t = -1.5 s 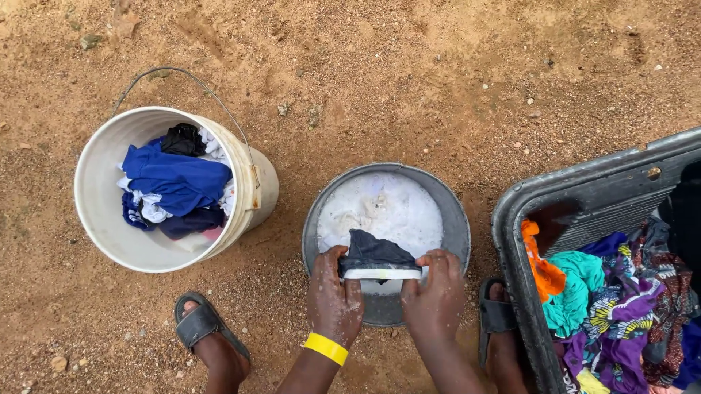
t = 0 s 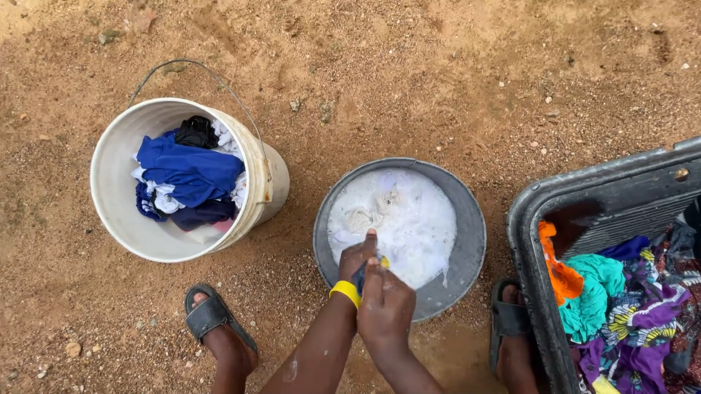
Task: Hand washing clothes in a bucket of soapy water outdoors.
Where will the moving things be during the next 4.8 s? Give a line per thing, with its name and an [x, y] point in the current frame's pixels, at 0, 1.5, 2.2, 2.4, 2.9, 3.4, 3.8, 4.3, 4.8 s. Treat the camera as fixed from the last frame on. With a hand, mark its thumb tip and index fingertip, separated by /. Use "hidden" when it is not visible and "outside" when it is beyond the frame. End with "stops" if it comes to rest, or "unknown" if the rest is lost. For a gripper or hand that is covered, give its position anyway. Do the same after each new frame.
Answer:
dark underwear with white waistband: [364, 276] [411, 271] [387, 263] [251, 240] [195, 241] stops
plaid garment: hidden hidden hidden hidden hidden [385, 253] [403, 311] [390, 267] [389, 264]
left hand: [370, 231]/[375, 259] [382, 266]/[375, 260] [399, 289]/[392, 259] [401, 292]/[392, 267] [397, 271]/[391, 268] [375, 246]/[374, 254] [372, 222]/[392, 232] [399, 200]/[397, 206] [370, 262]/[367, 262]
right hand: [380, 258]/[367, 284] [409, 254]/[408, 242] [391, 233]/[389, 244] [259, 221]/[265, 202] [419, 251]/[419, 238] [358, 292]/[355, 281] [379, 233]/[380, 235] [402, 182]/[386, 179] [400, 244]/[410, 236]

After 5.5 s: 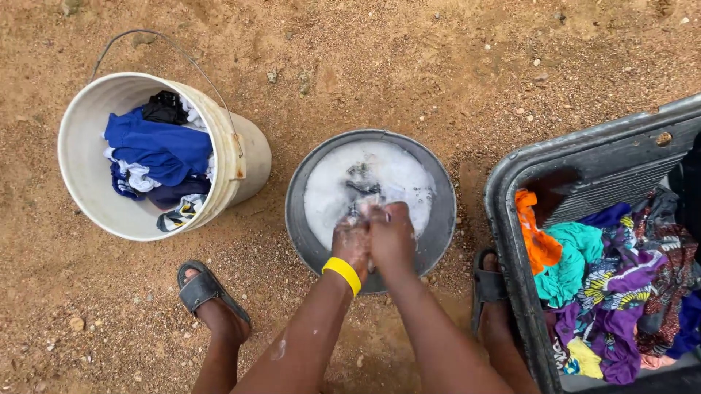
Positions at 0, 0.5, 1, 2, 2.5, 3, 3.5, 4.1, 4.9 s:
plaid garment: [367, 208] [364, 247] [382, 246] [363, 243] [362, 284] [328, 318] [356, 214] [362, 206] [108, 158]
left hand: [368, 212]/[366, 213] [373, 205]/[379, 214] [358, 199]/[374, 213] [355, 215]/[353, 209] [383, 232]/[374, 215] [366, 229]/[367, 236] [385, 186]/[377, 184] [378, 203]/[372, 194] [282, 179]/[276, 173]
right hand: [371, 208]/[377, 213] [374, 219]/[381, 213] [327, 241]/[331, 255] [374, 266]/[393, 230] [371, 263]/[364, 254] [385, 282]/[326, 264] [341, 223]/[351, 209] [354, 236]/[375, 214] [378, 250]/[392, 225]

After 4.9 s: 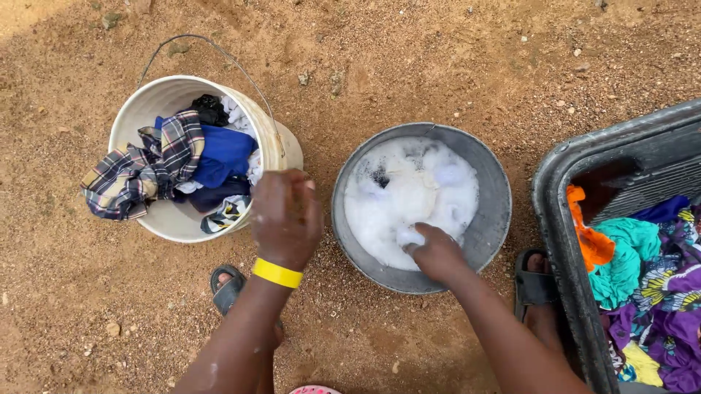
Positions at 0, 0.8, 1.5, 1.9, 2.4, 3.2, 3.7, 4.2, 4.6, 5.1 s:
small white sock: [411, 236] [391, 218] [385, 238] [386, 237] [388, 221] [337, 189] [210, 181] stops
white garment: hidden hidden hidden hidden hidden hidden [414, 241] [411, 236] [414, 224] [383, 190]
left hand: [308, 185]/[301, 179] [373, 188]/[398, 214] [388, 215]/[394, 231] [378, 210]/[391, 230] [407, 221]/[407, 206] [341, 171]/[339, 193] [299, 192]/[290, 183] [400, 212]/[403, 224] [401, 183]/[414, 199] [385, 195]/[405, 201]
right hand: [403, 254]/[415, 228] [395, 212]/[400, 218] [376, 240]/[377, 266] [397, 217]/[387, 239] [401, 241]/[401, 243] [434, 227]/[428, 215] [409, 240]/[409, 227] [390, 269]/[390, 262] [435, 180]/[415, 187] [395, 209]/[382, 236]

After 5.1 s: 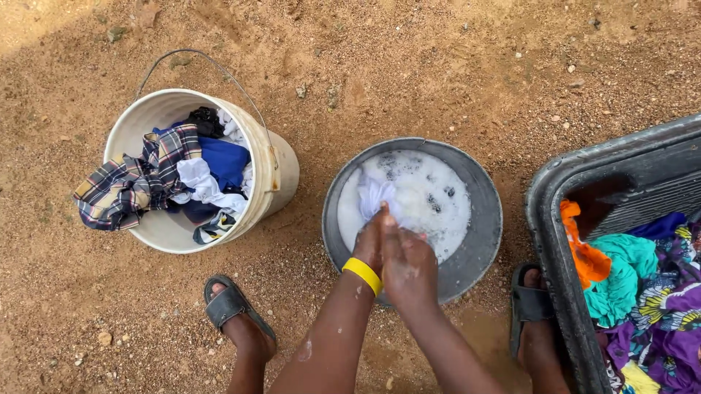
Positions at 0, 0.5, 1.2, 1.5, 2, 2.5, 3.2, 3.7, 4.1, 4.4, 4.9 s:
white garment: [378, 199] [380, 251] [398, 235] [408, 235] [394, 198] [392, 241] [423, 253] [413, 271] [403, 268] [395, 301] [437, 382]
left hand: [380, 205]/[400, 211] [374, 195]/[396, 209] [387, 221]/[402, 228] [390, 218]/[397, 230] [400, 228]/[390, 196] [381, 219]/[385, 220] [396, 247]/[394, 246] [377, 215]/[394, 218] [401, 238]/[384, 247] [414, 222]/[411, 225] [386, 262]/[416, 261]
right hand: [388, 218]/[375, 244] [389, 220]/[389, 233] [363, 234]/[361, 256] [386, 225]/[379, 265] [403, 214]/[418, 207] [394, 266]/[388, 274] [431, 228]/[449, 212] [471, 277]/[454, 272] [431, 232]/[390, 235] [403, 291]/[380, 296] [441, 314]/[369, 299]

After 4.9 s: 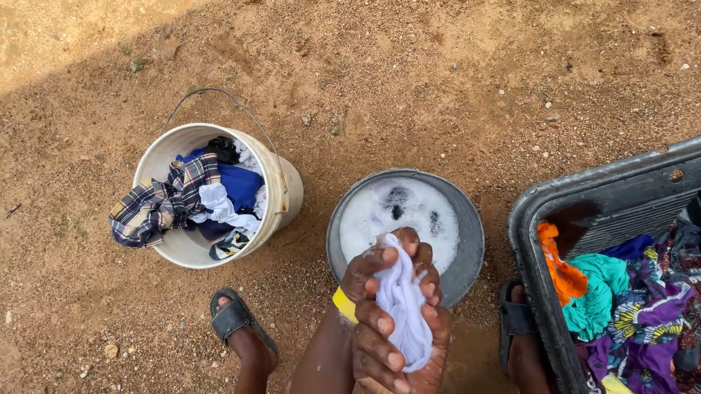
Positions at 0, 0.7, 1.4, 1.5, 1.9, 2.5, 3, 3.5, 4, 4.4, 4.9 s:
white garment: [402, 301] [390, 245] [385, 213] [395, 218] [270, 219] [219, 156] stops
small white cloth: hidden hidden hidden hidden hidden [390, 271] [395, 276] [394, 255] [393, 219] [373, 255] [386, 259]
left hand: [381, 264]/[406, 264] [427, 204]/[417, 213] [394, 210]/[378, 206] [411, 214]/[380, 204] [274, 193]/[265, 187] [330, 229]/[331, 223] [386, 251]/[385, 256] [398, 244]/[399, 244] [369, 230]/[351, 223] [382, 230]/[381, 235] [371, 236]/[371, 247]
right hand: [424, 303]/[367, 292] [366, 247]/[372, 239] [370, 260]/[390, 244] [378, 250]/[406, 239] [401, 276]/[412, 264] [390, 286]/[395, 269] [409, 268]/[396, 266] [389, 258]/[393, 250] [428, 222]/[436, 212] [347, 275]/[344, 276] [393, 253]/[394, 249]

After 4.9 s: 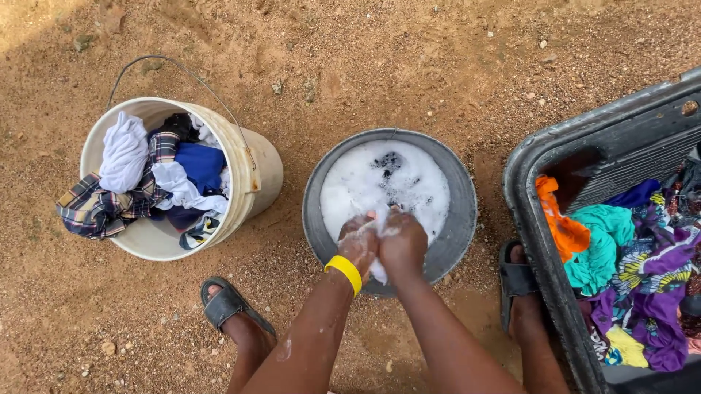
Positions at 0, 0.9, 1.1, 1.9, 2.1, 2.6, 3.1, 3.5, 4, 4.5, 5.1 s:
small white cloth: [380, 235] [371, 206] [361, 224] [385, 249] [383, 266] [382, 253] [380, 240] [375, 278] [363, 273] [380, 294] [377, 261]
left hand: [363, 212]/[364, 222] [365, 190]/[373, 192] [366, 188]/[373, 200] [374, 215]/[379, 227] [372, 212]/[374, 224] [369, 240]/[388, 240] [364, 234]/[365, 231] [367, 224]/[380, 231] [313, 241]/[327, 250] [411, 292]/[428, 249] [360, 210]/[363, 220]
right hand: [386, 230]/[387, 225] [376, 194]/[383, 191] [369, 195]/[372, 204] [391, 222]/[404, 214] [375, 219]/[375, 215] [370, 239]/[365, 261] [408, 212]/[400, 225] [373, 280]/[371, 272] [344, 274]/[351, 255] [374, 314]/[359, 294] [354, 275]/[379, 240]

